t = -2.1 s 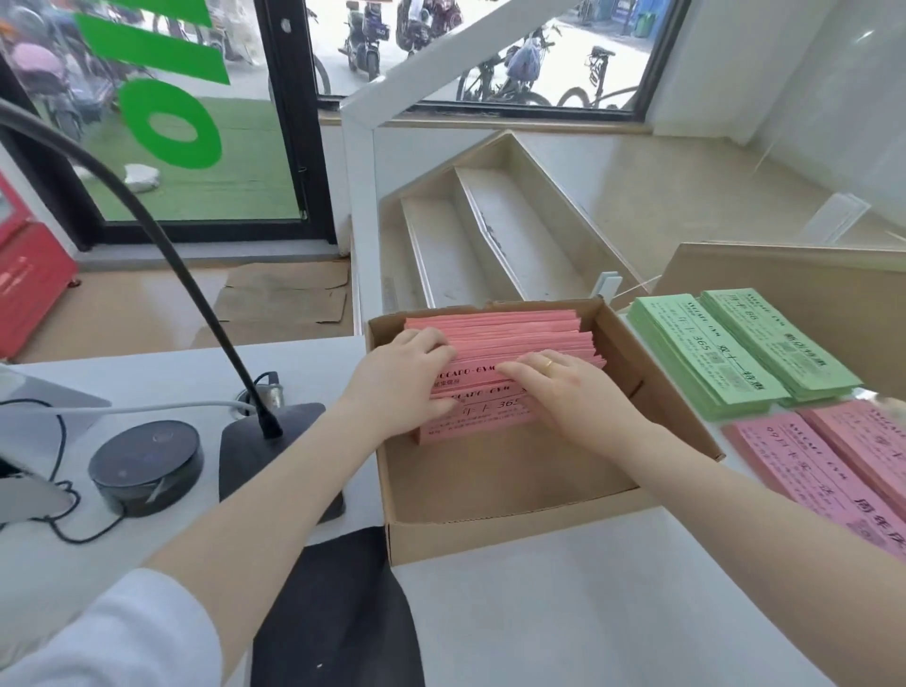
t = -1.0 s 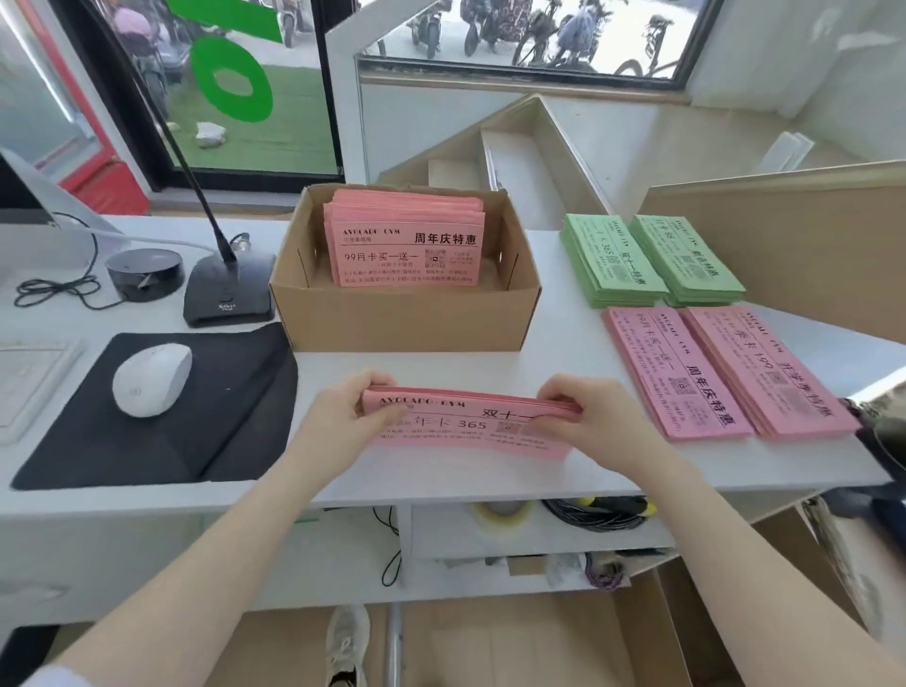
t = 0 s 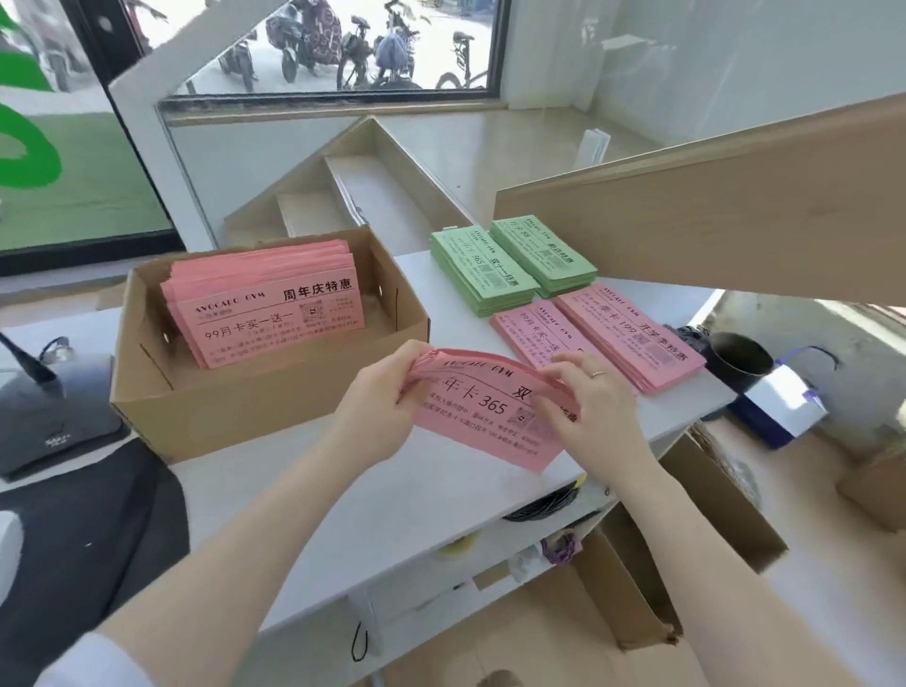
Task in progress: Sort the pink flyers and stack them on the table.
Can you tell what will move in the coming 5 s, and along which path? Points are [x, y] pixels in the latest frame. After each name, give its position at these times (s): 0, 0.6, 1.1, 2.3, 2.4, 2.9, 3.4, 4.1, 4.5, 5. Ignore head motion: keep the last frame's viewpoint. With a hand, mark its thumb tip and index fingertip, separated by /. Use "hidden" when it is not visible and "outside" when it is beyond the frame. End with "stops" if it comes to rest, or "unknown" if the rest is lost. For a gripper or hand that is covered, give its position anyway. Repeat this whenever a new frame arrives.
bundle of pink 365 annual-card flyers: [488, 407] [571, 354] [571, 359] [562, 347] stops
bundle of pink anniversary flyers: [275, 309] [275, 309] [275, 309] [275, 309] [275, 309] [275, 309] [278, 327] [405, 370] [452, 428] [508, 429]
left hand: [422, 379]/[446, 367] [523, 344]/[530, 338] [529, 332]/[520, 314] [500, 312]/[506, 290] [448, 294]/[461, 280] [230, 296]/[237, 267] [246, 320]/[244, 271] [355, 359]/[382, 339] [390, 416]/[387, 413] [427, 433]/[445, 412]
right hand: [533, 395]/[532, 379] [579, 325]/[578, 334] [565, 325]/[577, 331] [506, 320]/[497, 309] [456, 302]/[444, 297] [309, 300]/[274, 275] [313, 315]/[307, 315] [440, 341]/[434, 343] [522, 407]/[516, 406] [569, 440]/[557, 421]

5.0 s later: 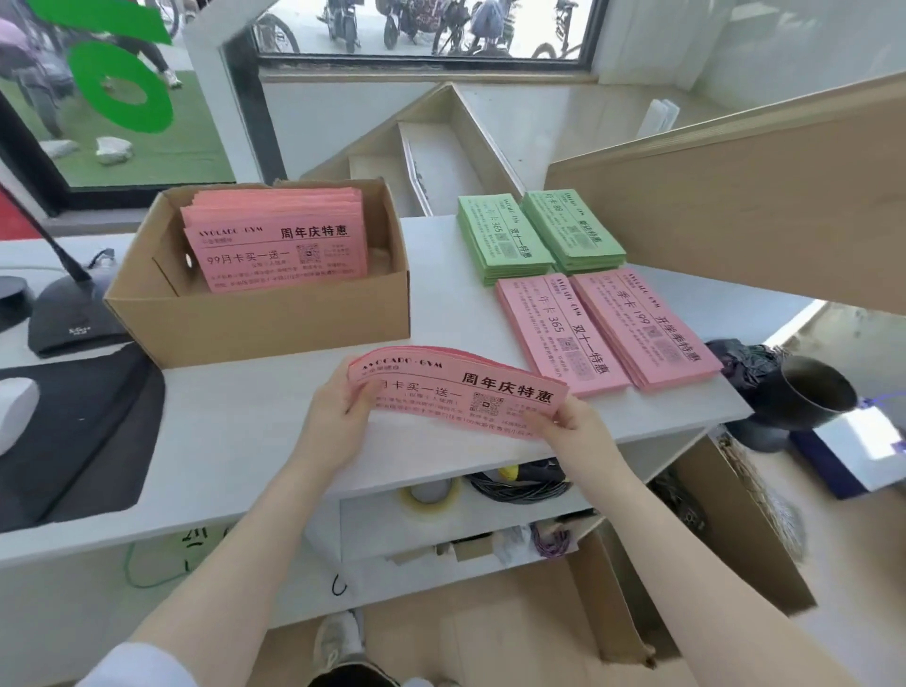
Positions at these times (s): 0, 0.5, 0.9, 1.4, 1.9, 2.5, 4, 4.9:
bundle of pink anniversary flyers: [456, 390] [634, 373] [650, 320] [633, 343] [630, 340] [644, 325] stops
bundle of pink anniversary flyers: [280, 252] [280, 252] [280, 252] [280, 252] [280, 252] [280, 252] [272, 238] [401, 384]
left hand: [377, 379]/[393, 361] [591, 306]/[601, 294] [612, 295]/[615, 288] [616, 314]/[610, 306] [634, 298]/[591, 283] [489, 261]/[513, 242] [207, 208]/[227, 201] [341, 395]/[339, 375]
right hand: [524, 415]/[511, 392] [669, 350]/[663, 344] [674, 293]/[668, 295] [651, 313]/[655, 317] [659, 313]/[648, 301] [548, 288]/[534, 281] [305, 217]/[306, 215] [450, 396]/[443, 377]

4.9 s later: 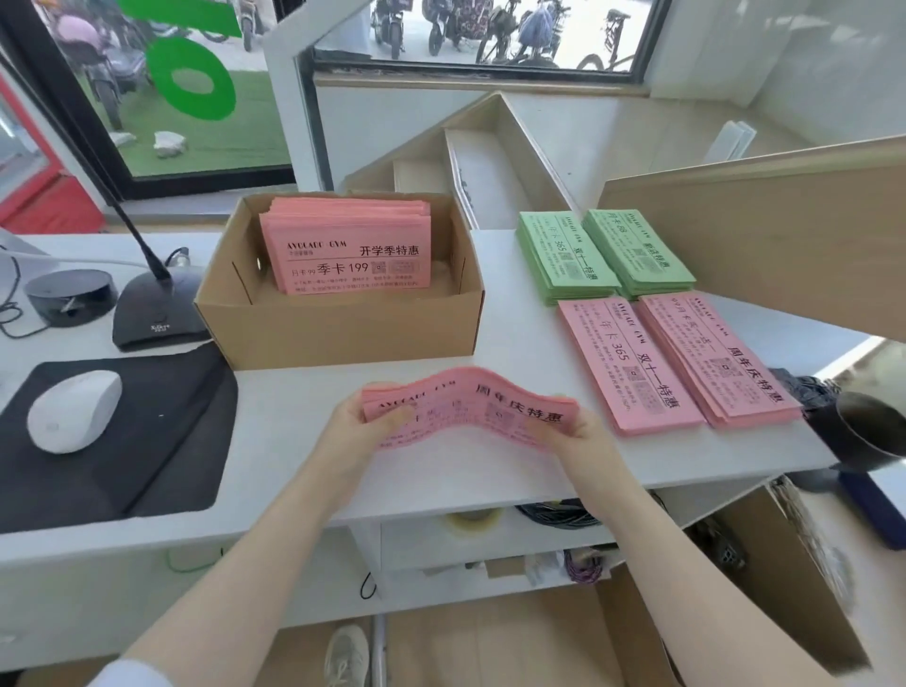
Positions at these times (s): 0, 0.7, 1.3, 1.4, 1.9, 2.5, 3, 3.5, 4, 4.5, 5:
bundle of pink anniversary flyers: [470, 405] [591, 419] [632, 359] [627, 363] [624, 365] [622, 357] stops
bundle of pink 199 season-card flyers: [351, 256] [351, 256] [351, 256] [351, 256] [351, 256] [351, 256] [351, 256] [351, 256] [357, 276] [367, 337] [405, 427]
left hand: [416, 414]/[414, 394] [533, 383]/[556, 377] [595, 314]/[596, 312] [589, 322]/[594, 316] [591, 325]/[576, 302] [589, 327]/[593, 301] [345, 208]/[368, 205] [297, 234]/[312, 200] [306, 253]/[323, 238] [296, 323]/[325, 292] [318, 416]/[330, 402]
right hand: [524, 423]/[517, 403] [674, 410]/[673, 391] [660, 349]/[658, 352] [651, 356]/[654, 356] [640, 326]/[643, 313] [638, 318]/[624, 301] [429, 248]/[411, 257] [360, 245]/[333, 211] [382, 270]/[385, 269] [388, 311]/[387, 308] [491, 414]/[488, 416]

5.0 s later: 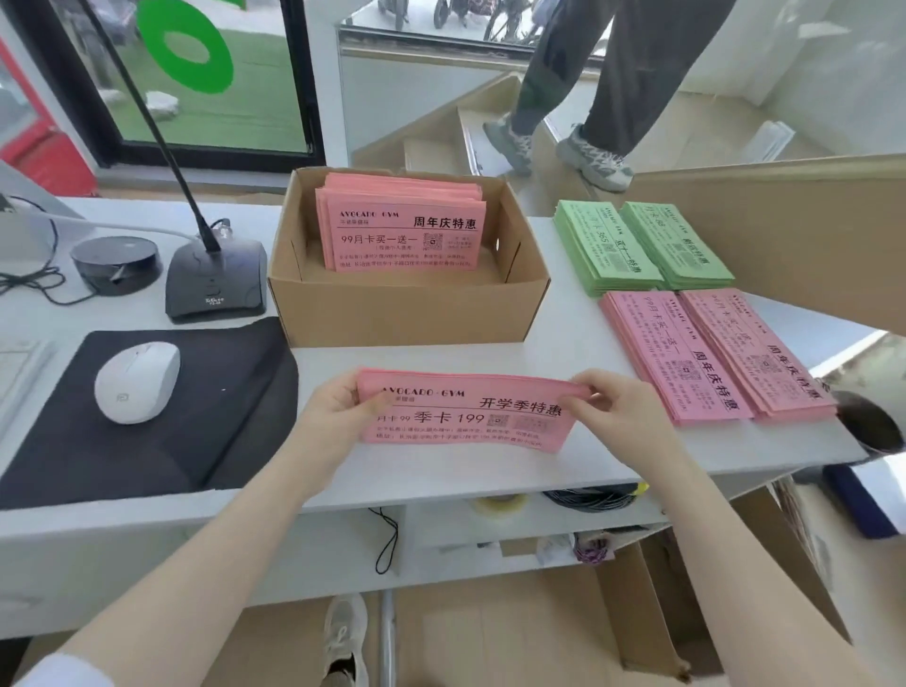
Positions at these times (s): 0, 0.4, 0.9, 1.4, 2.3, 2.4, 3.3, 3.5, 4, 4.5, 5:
bundle of pink 199 season-card flyers: [470, 411] [492, 401] [561, 370] [716, 359] [745, 363] [748, 361] [757, 350] stops
bundle of pink anniversary flyers: [405, 235] [405, 235] [405, 235] [405, 235] [405, 235] [405, 235] [405, 235] [405, 235] [403, 259] [427, 245] [487, 406]
left hand: [394, 397]/[407, 384] [413, 387]/[432, 364] [526, 321]/[544, 297] [669, 316]/[666, 297] [754, 321]/[714, 310] [760, 319]/[717, 309] [389, 196]/[396, 175] [352, 216]/[370, 170] [362, 219]/[372, 170] [371, 219]/[394, 197] [443, 394]/[461, 378]
right hand: [563, 401]/[561, 403] [569, 399]/[560, 382] [604, 363]/[598, 348] [760, 330]/[750, 320] [762, 333]/[749, 316] [762, 333]/[753, 313] [435, 232]/[420, 211] [413, 226]/[391, 183] [448, 247]/[427, 226] [467, 224]/[464, 219] [527, 391]/[537, 383]

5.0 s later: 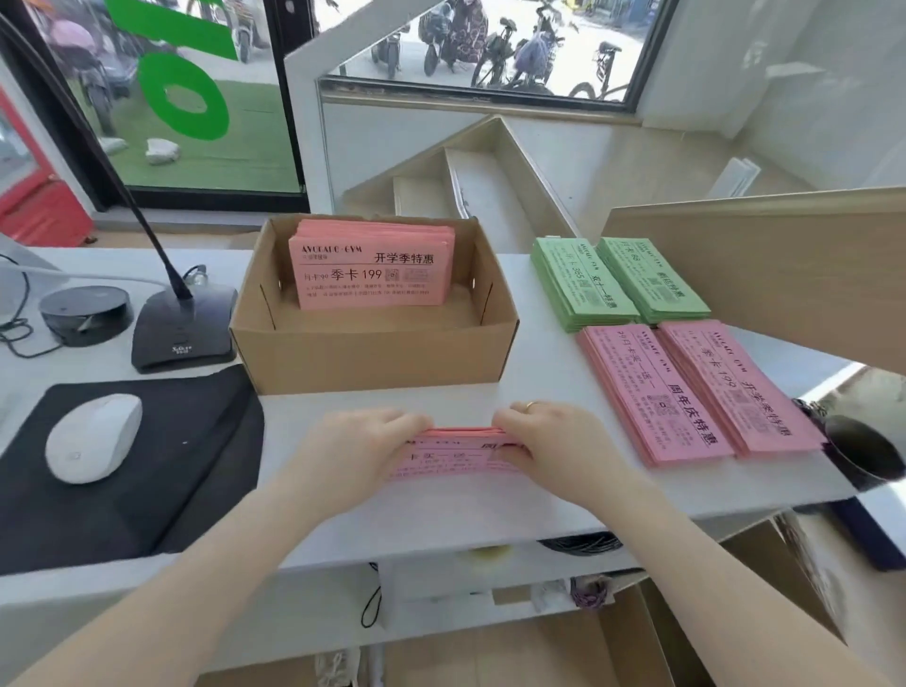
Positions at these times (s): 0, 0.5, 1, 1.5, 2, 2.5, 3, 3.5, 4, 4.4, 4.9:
bundle of pink 199 season-card flyers: [739, 384] [739, 384] [739, 384] [739, 384] [739, 384] [739, 384] [739, 384] [739, 384] [739, 384] [729, 399] [715, 407]
bundle of pink anniversary flyers: [462, 450] [461, 436] [465, 423] [475, 425] [609, 427] [649, 402] [647, 404] [650, 397] [647, 388] stops
left hand: [407, 445]/[425, 428] [396, 432]/[397, 409] [378, 420]/[380, 400] [398, 386]/[407, 365] [546, 368]/[548, 363] [615, 361]/[618, 359] [631, 338]/[591, 322] [634, 373]/[609, 347] [638, 356]/[602, 312] [697, 366]/[723, 330] [682, 360]/[708, 338]
right hand: [496, 439]/[507, 429] [528, 440]/[535, 419] [523, 424]/[530, 411] [535, 417]/[562, 364] [631, 387]/[633, 387] [674, 367]/[687, 375] [652, 351]/[651, 352] [666, 384]/[667, 368] [699, 354]/[700, 337] [727, 346]/[711, 351] [734, 345]/[723, 338]

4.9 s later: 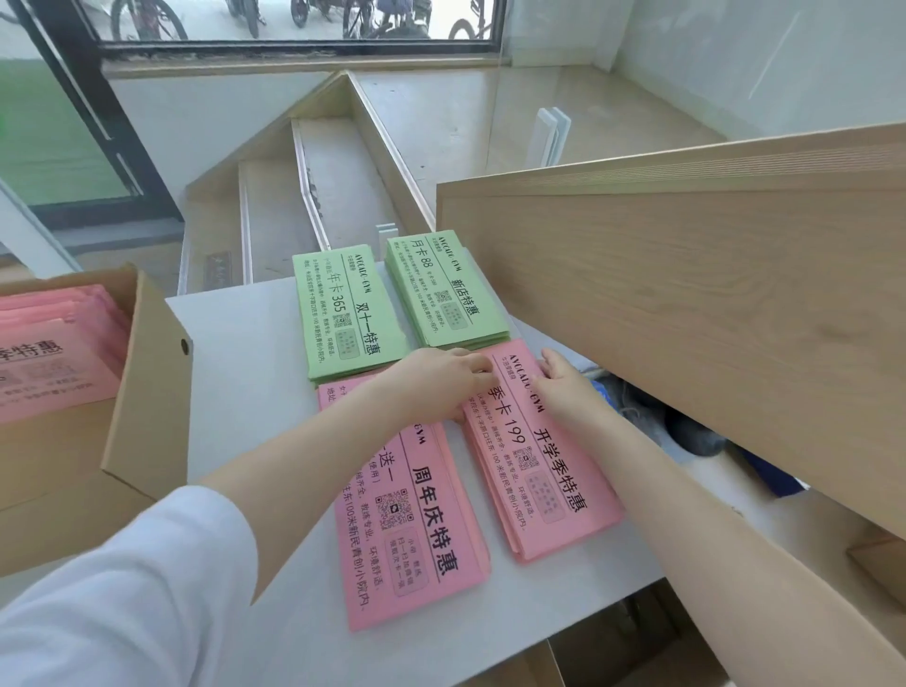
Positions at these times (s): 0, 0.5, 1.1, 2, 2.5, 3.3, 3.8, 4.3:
bundle of pink 199 season-card flyers: [535, 446] [561, 397] stops
bundle of pink 199 season-card flyers: [40, 368] [40, 368] [40, 368] outside outside [78, 621] [112, 630] [314, 576]
left hand: [467, 411]/[502, 371] [207, 379]/[226, 333] outside outside outside outside outside [94, 543]/[92, 511]
right hand: [532, 376]/[528, 361] [243, 356]/[216, 355] outside outside outside outside/[57, 686] outside/[165, 605] [213, 602]/[221, 578]

